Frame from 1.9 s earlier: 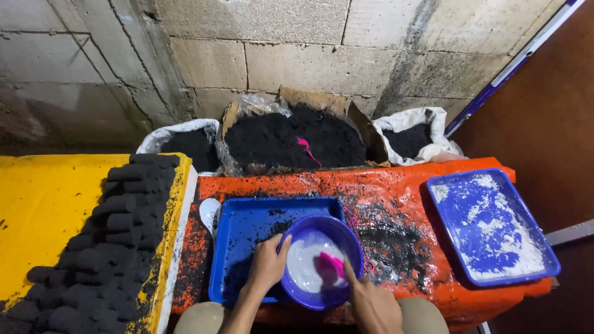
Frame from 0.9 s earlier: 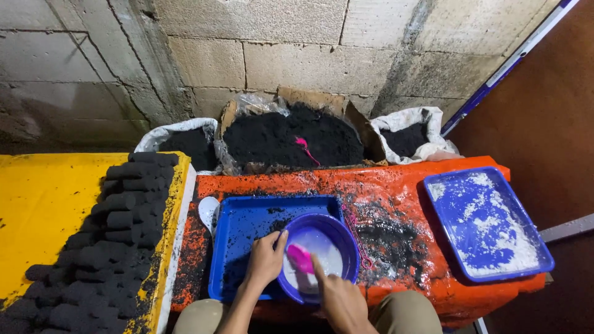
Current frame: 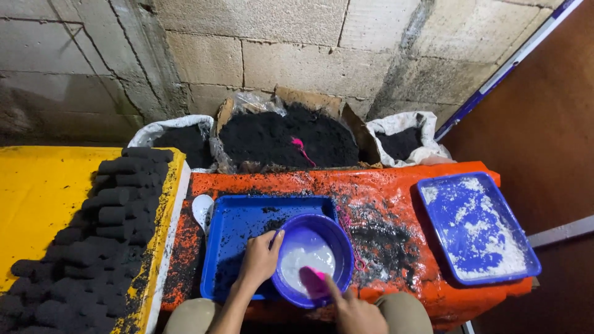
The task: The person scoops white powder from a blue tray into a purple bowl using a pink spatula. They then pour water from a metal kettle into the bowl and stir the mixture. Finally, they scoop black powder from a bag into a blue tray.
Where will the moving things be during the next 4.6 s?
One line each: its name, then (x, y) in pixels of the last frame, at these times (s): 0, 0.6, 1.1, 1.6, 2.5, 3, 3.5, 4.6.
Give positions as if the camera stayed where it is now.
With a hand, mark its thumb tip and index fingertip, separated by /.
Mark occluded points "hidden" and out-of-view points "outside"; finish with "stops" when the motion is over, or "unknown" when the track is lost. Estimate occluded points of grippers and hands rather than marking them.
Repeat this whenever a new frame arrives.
pink spatula: (317, 277) (298, 272) (307, 240) (333, 247) (315, 241) (340, 241) (315, 275) (298, 246)
right hand: (344, 310)/(327, 271) (326, 299)/(311, 266) (328, 277)/(316, 241) (357, 285)/(344, 247) (338, 276)/(325, 242) (349, 273)/(344, 241) (335, 299)/(325, 272) (327, 279)/(309, 247)

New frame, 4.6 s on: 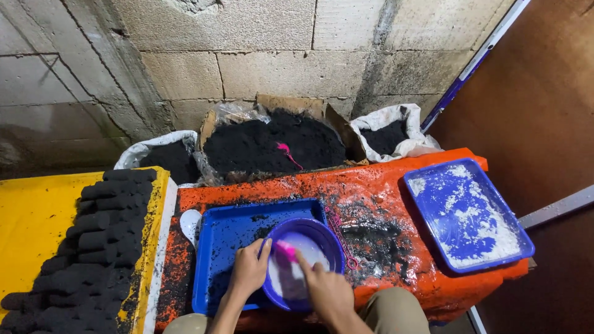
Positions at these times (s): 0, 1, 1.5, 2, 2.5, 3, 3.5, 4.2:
pink spatula: (287, 250) (304, 281) (287, 249) (317, 256) (285, 277) (300, 237) (315, 261) (303, 278)
right hand: (318, 281)/(297, 250) (332, 304)/(313, 276) (316, 281)/(295, 251) (348, 287)/(326, 255) (317, 300)/(296, 270) (329, 266)/(310, 236) (347, 291)/(325, 261) (331, 303)/(311, 273)

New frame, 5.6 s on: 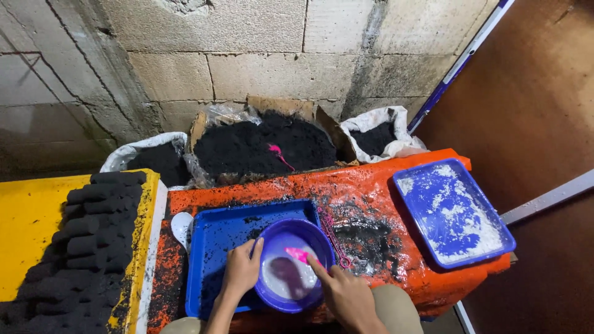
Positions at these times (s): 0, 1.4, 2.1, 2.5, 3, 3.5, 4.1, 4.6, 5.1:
pink spatula: (299, 254) (454, 234) (392, 237) (378, 224) (415, 227) (431, 249) (405, 267) (353, 259) (352, 258)
blue tray with white powder: (453, 212) (453, 212) (413, 211) (368, 210) stops
right hand: (337, 282)/(311, 256) (472, 242)/(467, 237) (387, 263)/(394, 270) (394, 220)/(399, 224) (420, 215)/(432, 221) (449, 233)/(452, 242) (417, 255)/(422, 264) (366, 256)/(366, 262) (364, 255)/(361, 256)

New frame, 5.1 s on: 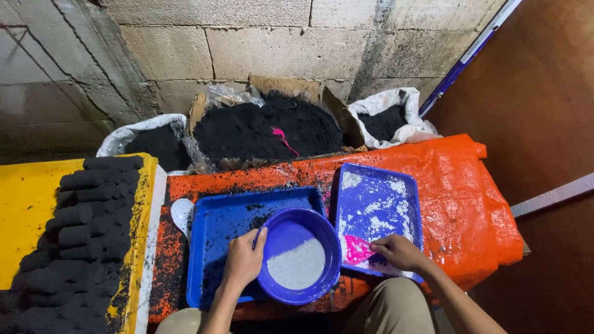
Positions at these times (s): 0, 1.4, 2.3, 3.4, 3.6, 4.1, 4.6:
pink spatula: (358, 249) (328, 188) (364, 182) (391, 230) (402, 255) (401, 247) (410, 255)
left hand: (265, 230)/(265, 250) (265, 227)/(258, 250) (264, 227)/(256, 250) (265, 227)/(259, 251) (265, 227)/(257, 251) (266, 228)/(257, 252) (264, 230)/(268, 237)
right hand: (371, 247)/(367, 247) (336, 210)/(336, 212) (381, 189)/(376, 174) (407, 225)/(413, 237) (409, 242)/(417, 249) (414, 236)/(423, 252) (427, 259)/(428, 262)

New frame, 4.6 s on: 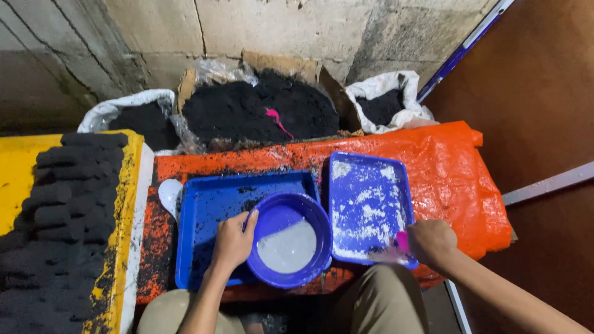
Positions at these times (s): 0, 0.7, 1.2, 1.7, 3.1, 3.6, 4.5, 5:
pink spatula: (402, 241) (383, 247) (352, 242) (356, 231) (308, 241) (283, 224) (289, 254) (313, 242)
left hand: (255, 215)/(259, 223) (254, 216)/(259, 224) (254, 215)/(259, 223) (253, 216)/(256, 222) (256, 213)/(253, 236) (254, 218)/(255, 236) (263, 218)/(263, 208) (266, 217)/(267, 208)
right hand: (419, 245)/(419, 249) (401, 247)/(406, 254) (369, 243)/(363, 247) (376, 236)/(370, 242) (335, 257)/(323, 237) (309, 238)/(302, 227) (322, 261)/(298, 243) (341, 258)/(322, 231)

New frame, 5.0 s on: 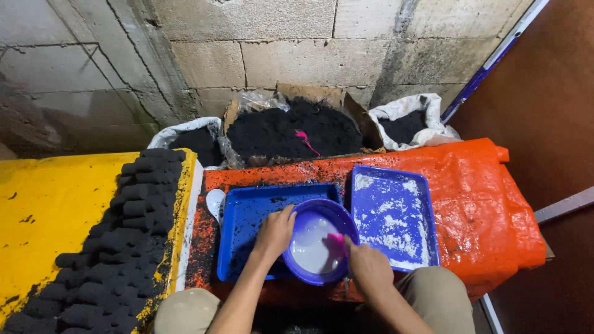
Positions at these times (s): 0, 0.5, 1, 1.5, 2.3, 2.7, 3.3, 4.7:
pink spatula: (336, 241) (311, 219) (335, 248) (338, 235) (321, 252) (317, 220) (312, 247) (335, 223)
right hand: (361, 256)/(344, 232) (336, 238)/(321, 214) (366, 269)/(346, 238) (356, 242)/(354, 235) (340, 257)/(335, 252) (344, 238)/(329, 216) (325, 254)/(333, 258) (353, 236)/(346, 220)

